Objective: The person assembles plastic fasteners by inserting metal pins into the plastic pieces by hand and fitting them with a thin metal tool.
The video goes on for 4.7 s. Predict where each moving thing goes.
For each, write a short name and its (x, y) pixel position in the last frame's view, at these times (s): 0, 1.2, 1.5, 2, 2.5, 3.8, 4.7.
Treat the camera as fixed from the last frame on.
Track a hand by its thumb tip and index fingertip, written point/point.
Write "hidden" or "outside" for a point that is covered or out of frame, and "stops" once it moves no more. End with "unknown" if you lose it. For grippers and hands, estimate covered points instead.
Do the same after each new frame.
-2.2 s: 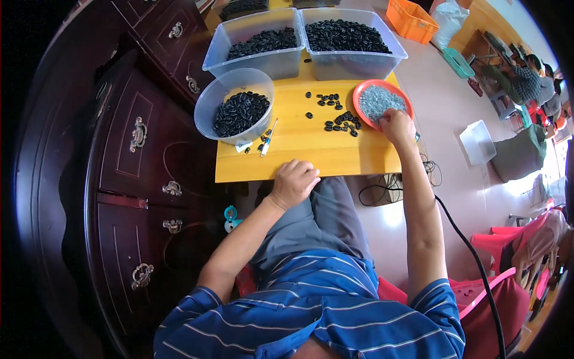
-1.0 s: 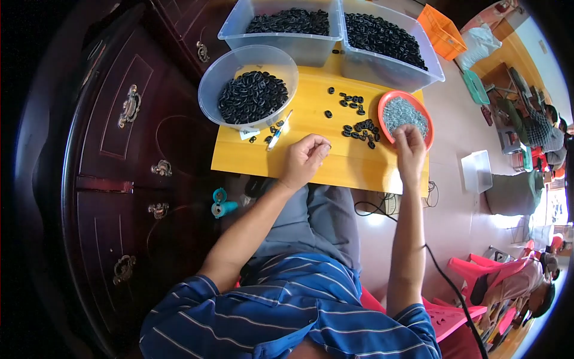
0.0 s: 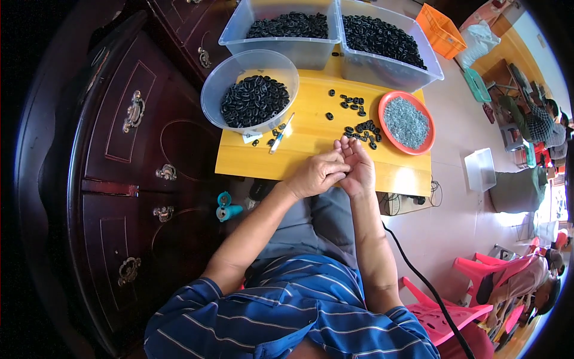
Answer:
black oval plastic fastener shell: (373, 145) (373, 145) (373, 145) (373, 145) (373, 145) (371, 144) (347, 149)
left hand: (344, 175)/(347, 171) (331, 154)/(332, 155) (333, 155)/(332, 156) (333, 155)/(333, 156) (334, 156)/(334, 157) (330, 152)/(329, 154) (329, 152)/(328, 153)
right hand: (359, 142)/(351, 141) (342, 155)/(340, 158) (341, 156)/(339, 159) (340, 156)/(338, 160) (341, 157)/(341, 158) (373, 148)/(378, 146) (346, 154)/(345, 144)

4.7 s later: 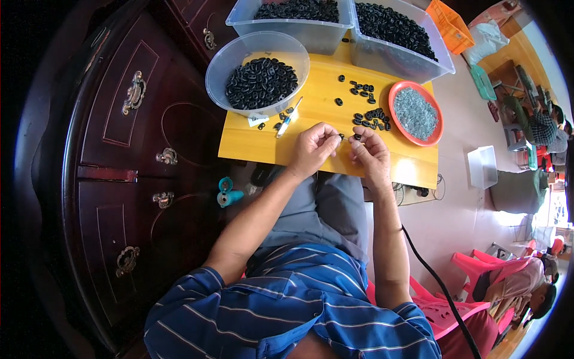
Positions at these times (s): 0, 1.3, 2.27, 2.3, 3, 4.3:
black oval plastic fastener shell: (357, 136) (351, 138) (351, 140) (351, 140) (350, 139) (346, 141)

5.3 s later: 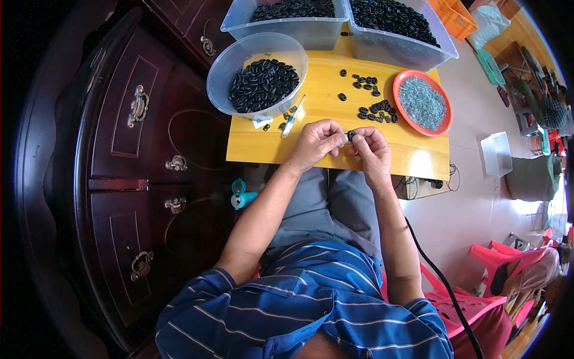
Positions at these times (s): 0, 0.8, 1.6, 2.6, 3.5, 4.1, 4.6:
left hand: (346, 137)/(343, 139) (346, 142)/(349, 131) (346, 145)/(351, 132) (347, 148)/(350, 134) (345, 145)/(348, 135) (344, 147)/(348, 140) (346, 150)/(351, 142)
right hand: (356, 137)/(354, 134) (356, 136)/(354, 135) (357, 136)/(355, 137) (353, 141)/(355, 139) (351, 137)/(348, 143) (351, 140)/(349, 148) (352, 142)/(351, 150)

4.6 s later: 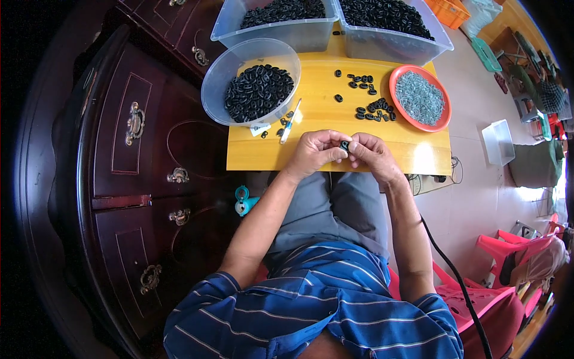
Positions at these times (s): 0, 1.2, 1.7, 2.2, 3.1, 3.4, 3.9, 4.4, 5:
black oval plastic fastener shell: (344, 145) (343, 140) (344, 136) (353, 138) (366, 132) (366, 127) (369, 132) (363, 131) (359, 129)
left hand: (345, 152)/(349, 143) (344, 147)/(348, 136) (343, 141)/(350, 131) (354, 147)/(362, 133) (362, 138)/(371, 119) (368, 135)/(369, 119) (370, 137)/(374, 125) (364, 135)/(367, 124) (286, 139)/(282, 130)
right hand: (351, 144)/(350, 151) (351, 137)/(349, 145) (352, 134)/(348, 140) (359, 134)/(356, 146) (370, 131)/(362, 137) (372, 126)/(362, 130) (375, 127)/(363, 132) (369, 127)/(360, 132) (359, 128)/(354, 121)

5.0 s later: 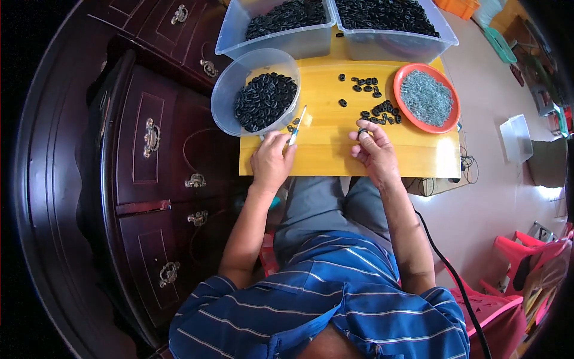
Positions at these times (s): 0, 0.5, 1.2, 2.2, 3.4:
thin metal tool with white and blue handle: (296, 129) (307, 132) (312, 145) (332, 154) (338, 156)
black oval plastic fastener shell: (363, 133) (358, 138) (370, 149) (372, 152) (389, 146)
left hand: (293, 146)/(289, 137) (302, 143)/(299, 134) (304, 152)/(303, 144) (333, 157)/(330, 155) (339, 157)/(337, 156)
right hand: (363, 132)/(359, 125) (353, 141)/(351, 133) (368, 152)/(363, 144) (370, 155)/(364, 146) (395, 143)/(386, 137)

